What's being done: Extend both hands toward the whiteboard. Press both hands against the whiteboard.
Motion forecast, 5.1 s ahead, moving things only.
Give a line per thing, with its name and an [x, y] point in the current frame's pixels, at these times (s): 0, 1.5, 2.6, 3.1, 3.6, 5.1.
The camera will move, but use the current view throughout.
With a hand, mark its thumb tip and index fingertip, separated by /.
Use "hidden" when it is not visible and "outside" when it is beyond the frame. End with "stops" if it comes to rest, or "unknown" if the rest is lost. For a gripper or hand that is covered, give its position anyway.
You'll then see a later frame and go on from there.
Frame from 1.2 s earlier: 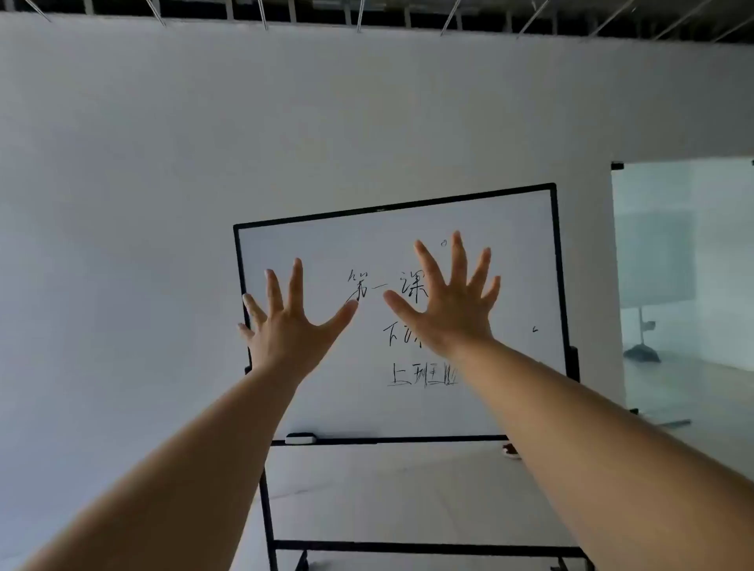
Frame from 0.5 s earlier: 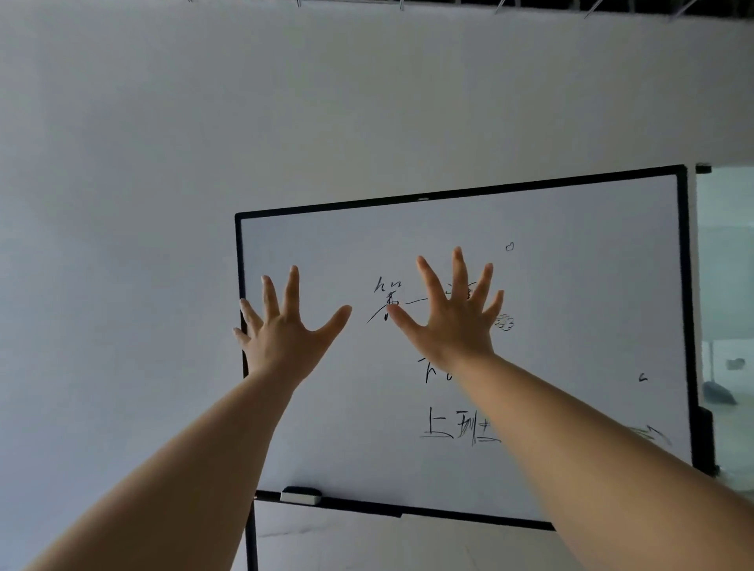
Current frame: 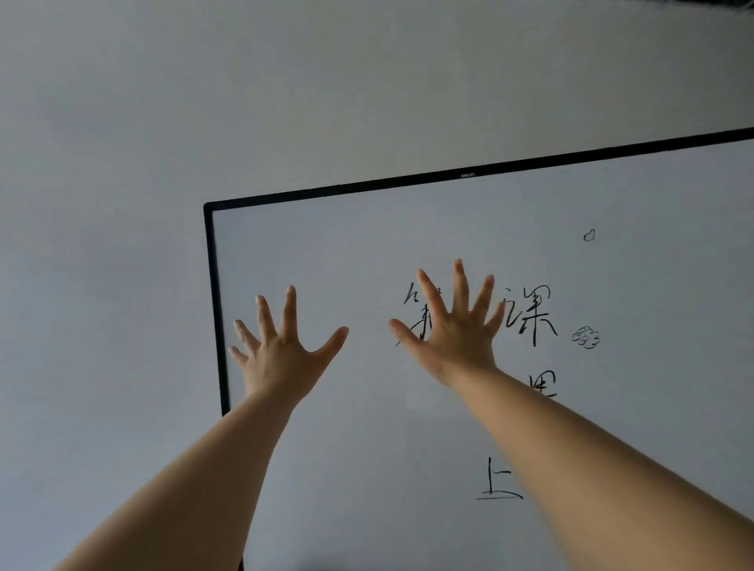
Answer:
black-framed whiteboard on a stand: [495, 377] [414, 339] [385, 335] [366, 332] [351, 329] [308, 320]
left hand: [344, 331]/[288, 285] [262, 321]/[225, 293] [251, 320]/[212, 294] [244, 319]/[206, 295] [241, 317]/[205, 296] [232, 313]/[203, 297]
right hand: [394, 320]/[422, 269] [325, 308]/[345, 277] [316, 307]/[333, 278] [306, 307]/[322, 280] [298, 307]/[312, 281] [273, 305]/[285, 287]

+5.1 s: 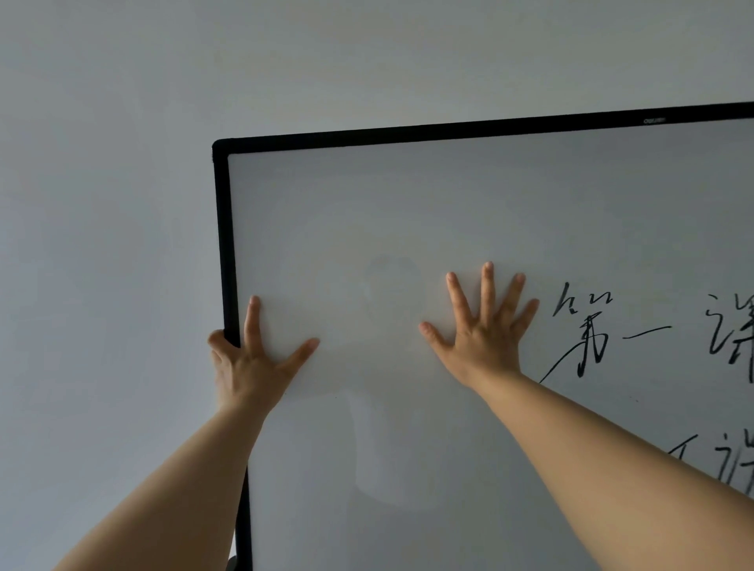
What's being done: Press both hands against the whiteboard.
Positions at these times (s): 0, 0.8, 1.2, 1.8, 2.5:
black-framed whiteboard on a stand: [512, 365] [459, 348] [453, 346] stops
left hand: [316, 340]/[248, 295] [310, 330]/[257, 296] [311, 329]/[261, 294] [312, 327]/[265, 294] [310, 327]/[274, 298]
right hand: [424, 322]/[454, 272] [395, 315]/[420, 278] [394, 314]/[418, 276] stops

